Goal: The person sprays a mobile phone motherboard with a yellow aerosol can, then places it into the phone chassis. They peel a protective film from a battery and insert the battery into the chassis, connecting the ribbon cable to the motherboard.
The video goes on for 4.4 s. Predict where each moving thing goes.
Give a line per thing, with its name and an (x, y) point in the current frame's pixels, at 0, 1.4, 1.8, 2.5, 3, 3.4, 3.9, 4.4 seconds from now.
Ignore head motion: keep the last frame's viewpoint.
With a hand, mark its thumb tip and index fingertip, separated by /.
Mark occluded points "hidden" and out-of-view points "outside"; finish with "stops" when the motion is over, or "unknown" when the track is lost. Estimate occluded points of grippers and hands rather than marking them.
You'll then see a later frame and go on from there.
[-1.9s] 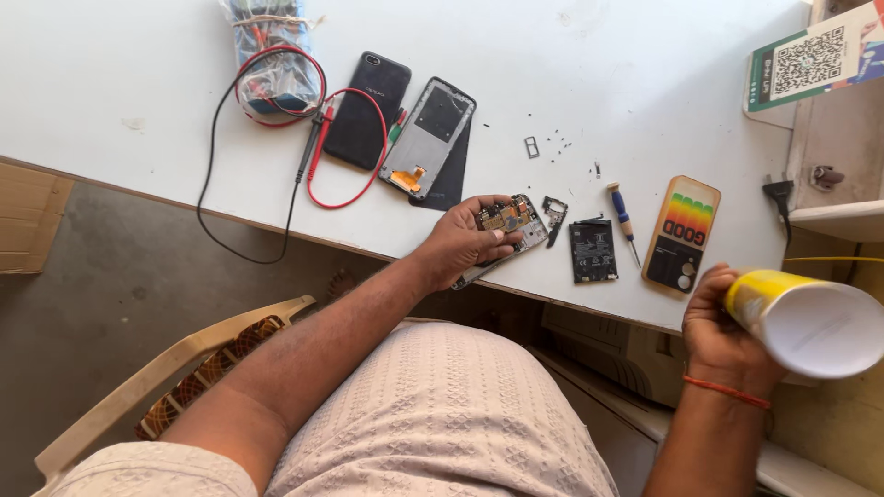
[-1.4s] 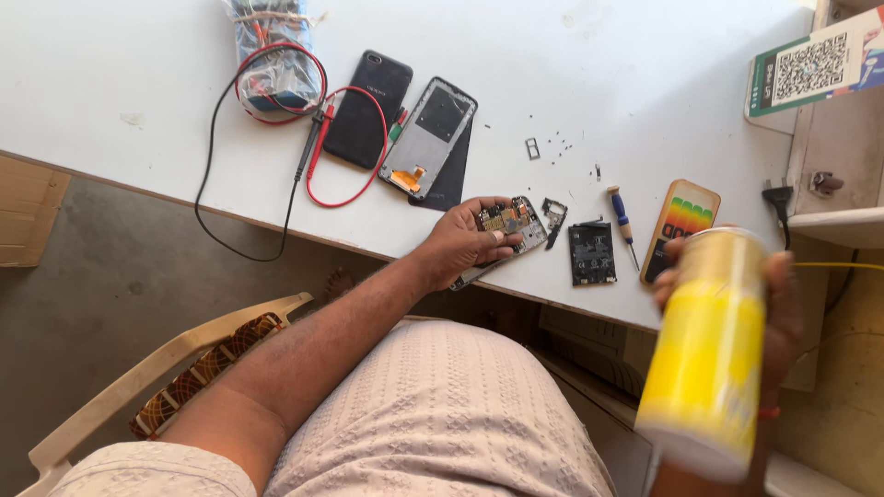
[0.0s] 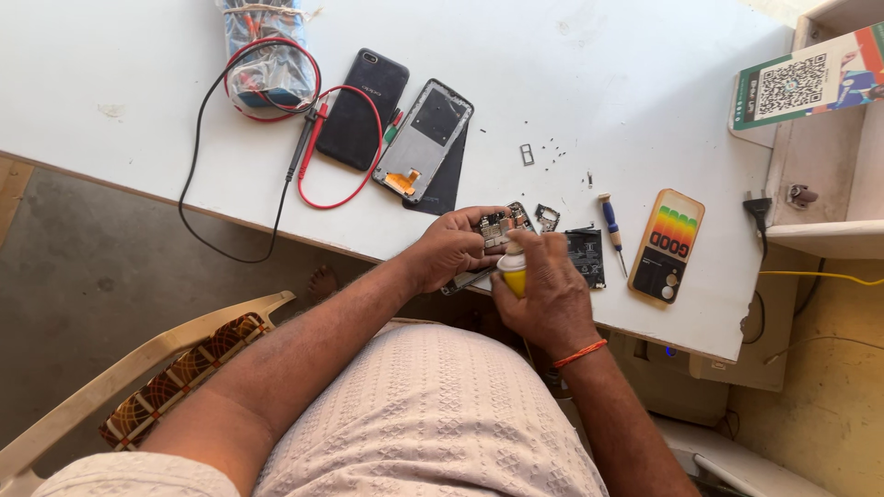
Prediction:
yellow aerosol can: (525, 293) (568, 317) (551, 320) (815, 343) (695, 376) (725, 364) (760, 350) (698, 347)
phone motherboard: (493, 231) (492, 238) (501, 234) (464, 231) (463, 233) (471, 230) (470, 235) (474, 228)
left hand: (482, 252)/(509, 215) (497, 248)/(518, 230) (497, 231)/(508, 218) (446, 174)/(511, 209) (448, 178)/(510, 206) (453, 177)/(518, 208) (446, 180)/(514, 208) (439, 175)/(513, 202)
right hand: (500, 275)/(518, 234) (529, 274)/(555, 231) (518, 289)/(541, 252) outside/(872, 285) (853, 326)/(792, 282) (868, 332)/(817, 285) (854, 303)/(802, 265) (787, 262)/(729, 238)

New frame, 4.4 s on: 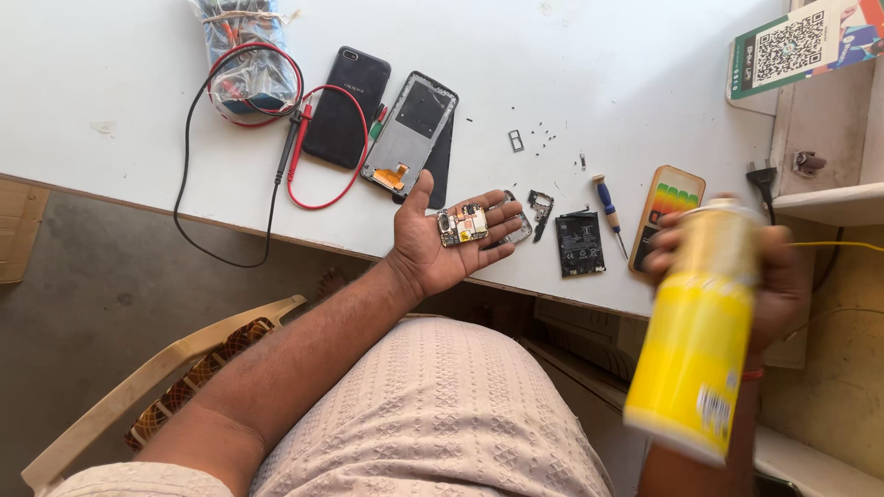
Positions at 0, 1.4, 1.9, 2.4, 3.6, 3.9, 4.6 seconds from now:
yellow aerosol can: (698, 331) (545, 315) (562, 327) (563, 326) (561, 313) (571, 314) (790, 320)
phone motherboard: (463, 224) (484, 252) (490, 250) (495, 243) (484, 233) (484, 229) (476, 230)
left hand: (422, 172)/(502, 194) (466, 194)/(527, 231) (471, 202)/(526, 233) (480, 204)/(525, 237) (429, 174)/(514, 207) (434, 178)/(511, 205) (431, 172)/(505, 203)
right hand: (786, 236)/(724, 216) (503, 284)/(518, 232) (511, 289)/(523, 233) (516, 287)/(531, 232) (514, 286)/(540, 235) (521, 276)/(551, 227) (817, 291)/outside

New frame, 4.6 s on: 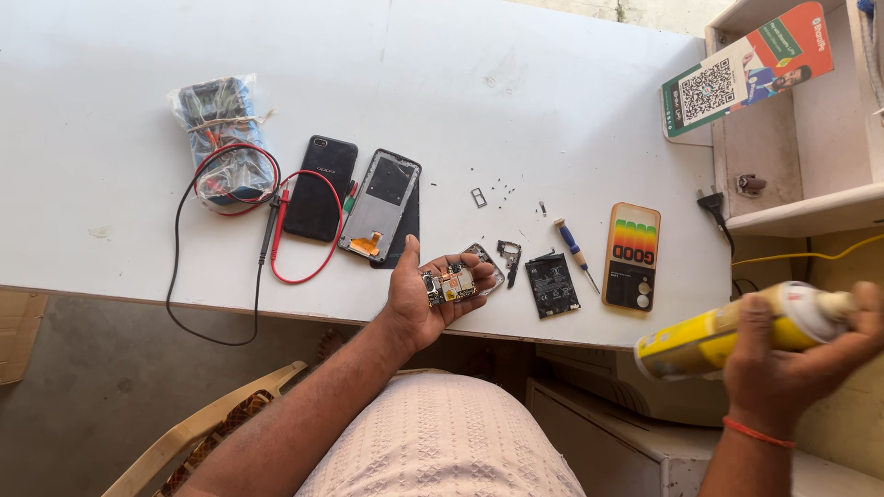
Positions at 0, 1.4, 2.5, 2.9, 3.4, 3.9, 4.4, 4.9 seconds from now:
black phone battery: (551, 284) (551, 284) (550, 286) (526, 326) (516, 315) (489, 318) (486, 309) (474, 320)
left hand: (406, 237)/(473, 257) (469, 286)/(468, 265) (447, 245)/(455, 250) (457, 279)/(462, 263) (510, 325)/(503, 273) (471, 273)/(473, 272) (472, 282)/(462, 257) (478, 298)/(478, 278)
right hand: (754, 306)/(853, 301) (593, 347)/(637, 335) (538, 297)/(562, 293) (543, 329)/(543, 325) (514, 338)/(520, 336) (495, 332)/(492, 332) (489, 320)/(487, 321) (507, 299)/(509, 297)

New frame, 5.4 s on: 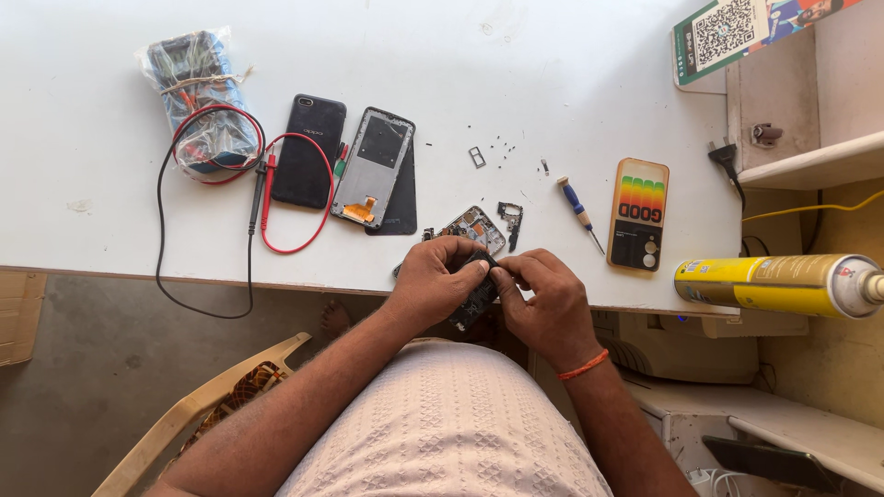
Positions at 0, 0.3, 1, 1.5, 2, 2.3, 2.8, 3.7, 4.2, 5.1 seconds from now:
black phone battery: (472, 293) (475, 295) (469, 302) (481, 301) (482, 301) (483, 305) (485, 305) (488, 296) (487, 293) (492, 302)
left hand: (482, 265)/(483, 258) (485, 266)/(486, 261) (488, 258)/(482, 270) (480, 248)/(487, 266) (479, 248)/(488, 263) (480, 250)/(489, 266) (481, 252)/(491, 267) (476, 249)/(485, 260) (476, 246)/(485, 259) (480, 253)/(486, 265)
right hand: (496, 273)/(501, 268) (506, 266)/(509, 270) (495, 271)/(500, 275) (511, 266)/(507, 272) (512, 263)/(509, 271) (513, 265)/(510, 273) (515, 264)/(511, 272) (527, 265)/(523, 260) (522, 273)/(521, 264) (525, 270)/(523, 270)

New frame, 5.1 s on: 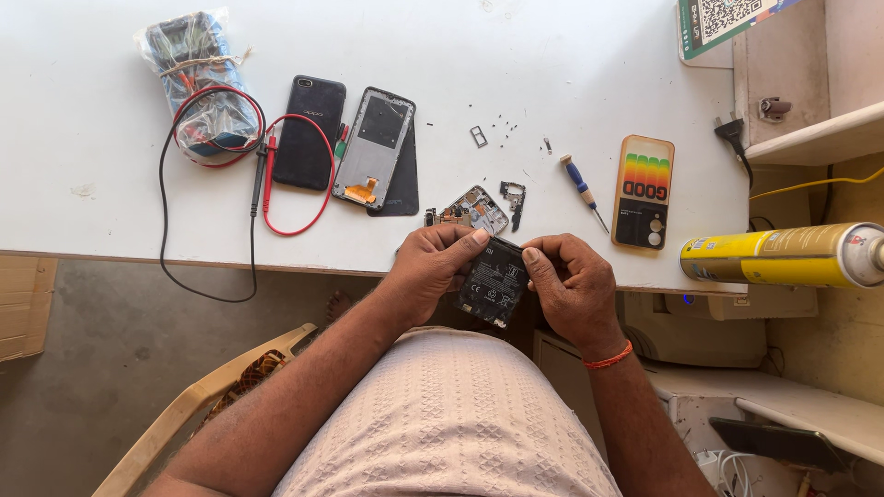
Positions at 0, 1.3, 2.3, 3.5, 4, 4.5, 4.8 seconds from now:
black phone battery: (493, 282) (488, 286) (498, 285) (483, 286) (478, 294) (489, 296) (490, 294)
left hand: (480, 236)/(487, 248) (486, 241)/(492, 251) (492, 249)/(499, 250) (485, 236)/(481, 249) (487, 245)/(482, 256) (495, 248)/(492, 259) (494, 249)/(490, 258)
right hand: (528, 253)/(526, 253) (509, 255)/(513, 253) (522, 241)/(510, 255) (523, 251)/(513, 264) (501, 256)/(505, 257) (520, 248)/(509, 265) (522, 248)/(510, 265)

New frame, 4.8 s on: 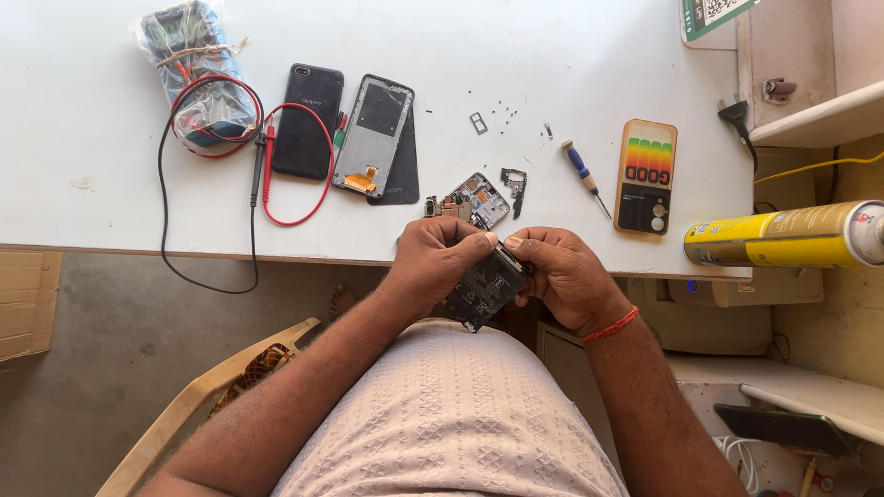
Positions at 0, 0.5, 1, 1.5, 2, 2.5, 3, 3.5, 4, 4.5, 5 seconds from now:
black phone battery: (485, 287) (481, 281) (487, 275) (485, 274) (482, 269) (490, 252) (493, 251) (490, 262) (483, 277) (572, 230) (575, 231)
left hand: (489, 239)/(485, 249) (482, 232)/(480, 245) (483, 229)/(489, 239) (480, 226)/(489, 235) (486, 223)/(485, 228) (489, 217)/(489, 233) (475, 206)/(491, 238) (494, 221)/(482, 253) (494, 227)/(464, 267) (441, 227)/(423, 182) (443, 225)/(432, 212)
right hand: (518, 238)/(507, 256) (535, 243)/(517, 249) (519, 251)/(516, 242) (515, 253)/(510, 244) (512, 232)/(508, 233) (519, 220)/(514, 231) (526, 219)/(520, 230) (520, 230)/(517, 234) (510, 248)/(499, 263) (607, 218)/(597, 229) (593, 228)/(614, 217)

